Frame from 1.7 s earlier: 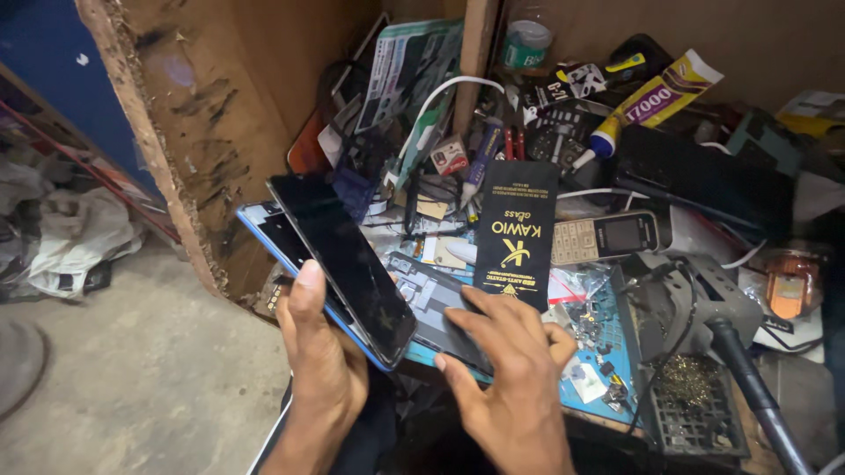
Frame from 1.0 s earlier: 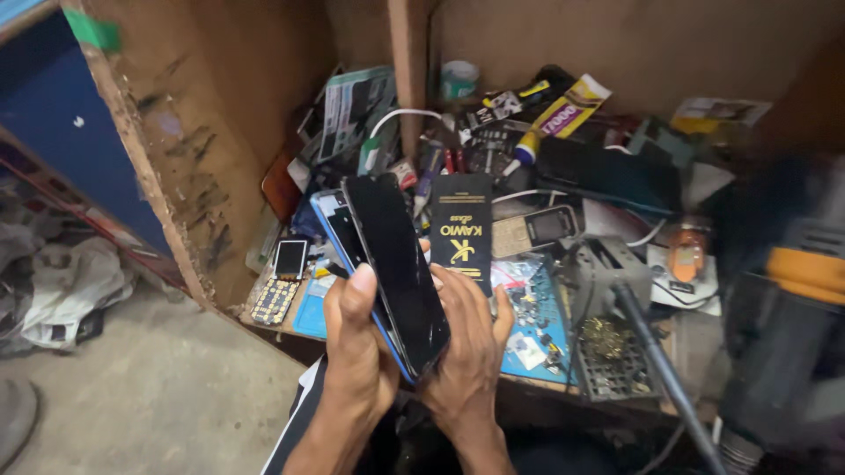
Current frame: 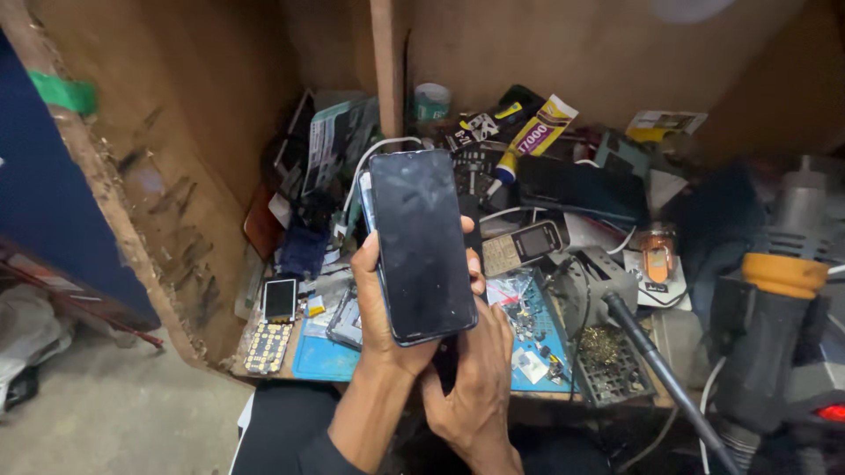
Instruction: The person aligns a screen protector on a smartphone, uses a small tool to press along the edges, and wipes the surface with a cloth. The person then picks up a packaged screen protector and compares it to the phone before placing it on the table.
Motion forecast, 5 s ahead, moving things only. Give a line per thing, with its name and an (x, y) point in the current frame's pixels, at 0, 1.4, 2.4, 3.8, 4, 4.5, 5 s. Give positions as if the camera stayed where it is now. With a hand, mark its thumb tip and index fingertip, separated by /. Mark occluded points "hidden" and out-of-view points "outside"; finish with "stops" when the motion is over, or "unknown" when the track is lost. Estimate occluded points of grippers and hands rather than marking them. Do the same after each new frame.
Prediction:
blue smartphone with black screen: (421, 245) (429, 249) (384, 244) (400, 271) (403, 273) (409, 274) (430, 284)
black KAWIO Glass sheet: (459, 260) (459, 260) (459, 260) (575, 270) (551, 371) (512, 404) (534, 377)
cracked clear screen protector: (422, 244) (433, 249) (385, 243) (400, 270) (403, 273) (409, 274) (430, 284)
left hand: (370, 230)/(464, 223) (390, 248)/(451, 226) (321, 226)/(421, 218) (388, 258)/(421, 230) (396, 261)/(422, 236) (388, 256)/(434, 238) (381, 264)/(475, 268)
right hand: (428, 361)/(459, 298) (425, 336)/(469, 279) (526, 330)/(525, 299) (574, 281)/(616, 245) (560, 338)/(560, 311) (517, 364)/(521, 334) (545, 325)/(560, 292)

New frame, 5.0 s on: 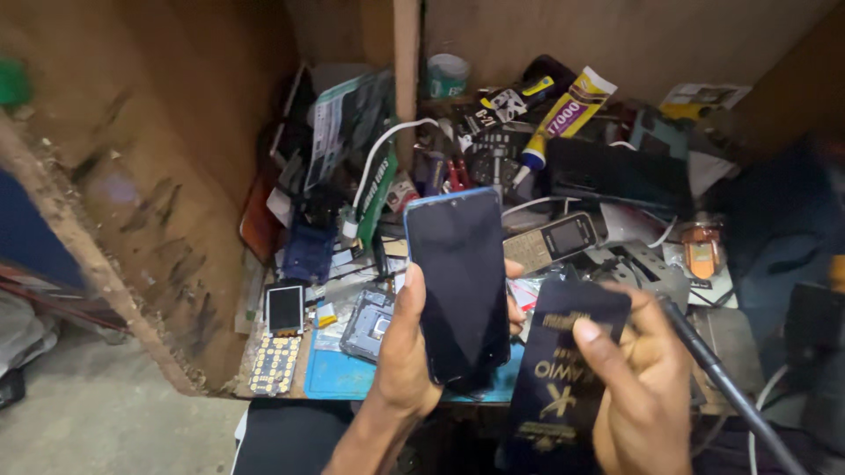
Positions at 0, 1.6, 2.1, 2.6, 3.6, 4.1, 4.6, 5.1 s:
blue smartphone with black screen: (459, 285) (453, 279) (458, 283) (460, 281) (402, 253) (410, 243) (403, 255) (391, 254)
black KAWIO Glass sheet: (565, 379) (535, 336) (536, 344) (533, 334) (518, 288) (486, 313) (525, 333) (516, 379)
cracked clear screen protector: (459, 285) (454, 275) (458, 281) (460, 279) (402, 253) (410, 243) (403, 255) (391, 254)
left hand: (405, 265)/(507, 265) (500, 319)/(481, 266) (502, 323)/(486, 273) (497, 313)/(485, 271) (394, 239)/(428, 219) (409, 244)/(436, 218) (371, 235)/(416, 229) (357, 236)/(423, 233)

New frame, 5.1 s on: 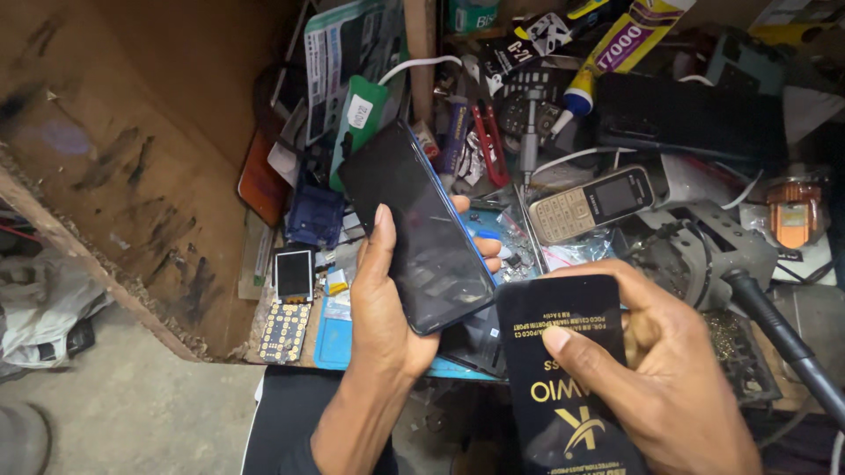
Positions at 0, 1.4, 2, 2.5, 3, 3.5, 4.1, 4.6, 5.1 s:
blue smartphone with black screen: (417, 228) (415, 226) (419, 231) (408, 227) (418, 230) (425, 234) (427, 228) (441, 221) (441, 221)
black KAWIO Glass sheet: (568, 389) (566, 384) (547, 380) (534, 378) (536, 384) (527, 386) (517, 366) (548, 343) (543, 316)
cracked clear screen protector: (417, 228) (415, 226) (419, 231) (408, 227) (418, 230) (425, 234) (427, 228) (438, 223) (437, 221)
left hand: (376, 207)/(456, 203) (443, 232)/(440, 203) (447, 233)/(449, 208) (361, 230)/(442, 206) (365, 232)/(456, 210) (371, 234)/(469, 215) (375, 235)/(464, 201) (352, 215)/(420, 180) (363, 218)/(422, 179)
right hand: (554, 339)/(553, 295) (545, 322)/(548, 293) (532, 321)/(531, 285) (521, 323)/(521, 278) (520, 329)/(511, 279) (509, 337)/(512, 281) (511, 321)/(518, 285) (550, 296)/(545, 280) (561, 291)/(557, 279)

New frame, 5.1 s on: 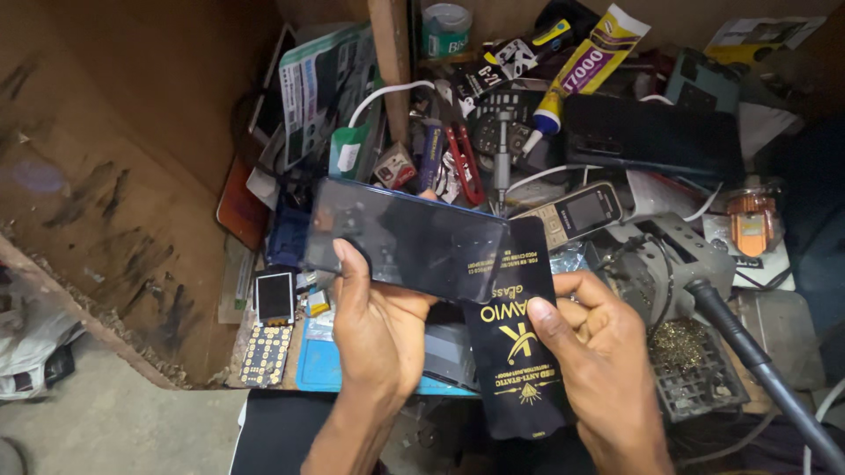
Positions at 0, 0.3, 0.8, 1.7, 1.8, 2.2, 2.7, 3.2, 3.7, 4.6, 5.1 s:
blue smartphone with black screen: (412, 241) (426, 242) (447, 240) (459, 252) (460, 252) (439, 246) (444, 249) (452, 248) (441, 252) (437, 255) (456, 260)
black KAWIO Glass sheet: (516, 329) (512, 315) (536, 298) (530, 272) (527, 273) (499, 260) (505, 266) (517, 265) (502, 274) (494, 281) (512, 280)
cracked clear screen protector: (408, 241) (425, 243) (447, 242) (472, 253) (471, 253) (448, 245) (453, 247) (466, 245) (453, 250) (447, 253) (464, 257)
left hand: (335, 242)/(392, 201) (358, 250)/(410, 224) (315, 236)/(410, 204) (366, 244)/(405, 205) (368, 246)/(407, 206) (326, 246)/(383, 197) (342, 243)/(390, 202) (347, 239)/(396, 204) (328, 246)/(373, 209) (332, 244)/(368, 216) (402, 250)/(384, 223)
right hand: (532, 304)/(528, 292) (530, 295)/(539, 282) (539, 298)/(567, 240) (527, 303)/(575, 244) (524, 305)/(574, 244) (509, 305)/(505, 285) (501, 316)/(495, 300) (508, 314)/(501, 307) (497, 329)/(492, 316) (492, 332)/(477, 326) (524, 310)/(501, 304)

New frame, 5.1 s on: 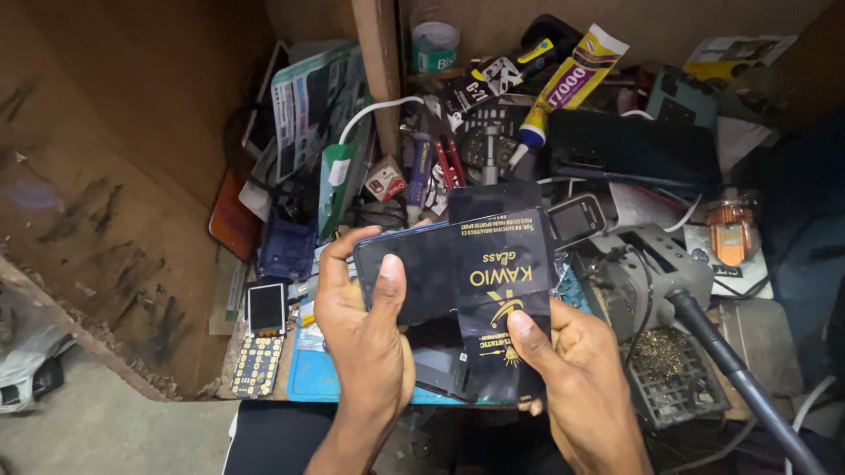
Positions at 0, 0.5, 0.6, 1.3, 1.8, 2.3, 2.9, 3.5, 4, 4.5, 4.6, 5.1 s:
blue smartphone with black screen: (446, 270) (448, 271) (448, 272) (444, 271) (429, 284) (440, 290) (445, 290) (459, 309) (459, 332) (462, 349) (463, 355) (450, 346)
black KAWIO Glass sheet: (502, 290) (502, 290) (503, 291) (505, 292) (502, 304) (543, 287) (610, 257) (568, 272) (566, 287) (571, 282) (570, 283) (583, 281)
cracked clear screen protector: (454, 268) (456, 269) (456, 270) (456, 268) (444, 278) (498, 251) (568, 219) (523, 240) (511, 254) (520, 257) (520, 258) (478, 250)
left hand: (393, 261)/(376, 235) (393, 262)/(377, 238) (394, 263)/(378, 240) (337, 257)/(379, 230) (278, 269)/(363, 237) (297, 258)/(367, 237) (349, 264)/(380, 238) (366, 250)/(418, 252) (433, 271)/(439, 275) (436, 274)/(448, 285) (435, 275)/(449, 284) (393, 259)/(401, 267)
right hand: (513, 320)/(491, 313) (515, 317)/(497, 312) (516, 315)/(498, 313) (517, 316)/(491, 305) (524, 323)/(497, 332) (563, 306)/(530, 290) (614, 292)/(600, 264) (574, 308)/(562, 278) (572, 308)/(562, 276) (578, 310)/(572, 299) (581, 310)/(577, 298) (586, 306)/(606, 261)

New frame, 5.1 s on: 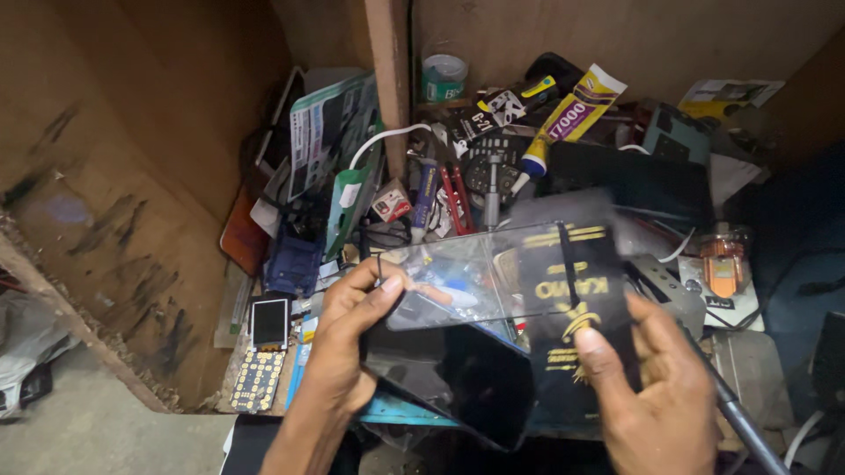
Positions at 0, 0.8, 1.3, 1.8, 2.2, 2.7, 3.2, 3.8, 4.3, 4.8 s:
blue smartphone with black screen: (449, 369) (441, 379) (444, 393) (443, 384) (431, 363) (425, 350) (429, 354) (420, 347) (418, 376) (420, 329)
black KAWIO Glass sheet: (578, 310) (534, 337) (476, 338) (462, 324) (448, 283) (441, 285) (447, 289) (435, 282) (453, 321) (488, 295)
cracked clear screen protector: (478, 276) (505, 333) (455, 351) (450, 390) (469, 383) (554, 282) (683, 129) (683, 129) hidden hidden
left hand: (396, 282)/(404, 290) (372, 274)/(417, 305) (385, 287)/(415, 290) (373, 275)/(409, 275) (349, 265)/(382, 262) (341, 266)/(369, 261) (346, 263)/(379, 260) (332, 260)/(372, 255) (346, 266)/(390, 269) (400, 298)/(376, 246)
right hand: (582, 334)/(601, 291) (575, 336)/(555, 332) (536, 353)/(525, 345) (521, 384)/(545, 343) (531, 380)/(559, 330) (598, 349)/(597, 315) (567, 348)/(578, 305) (523, 356)/(515, 357) (476, 372)/(497, 320) (492, 348)/(498, 327)

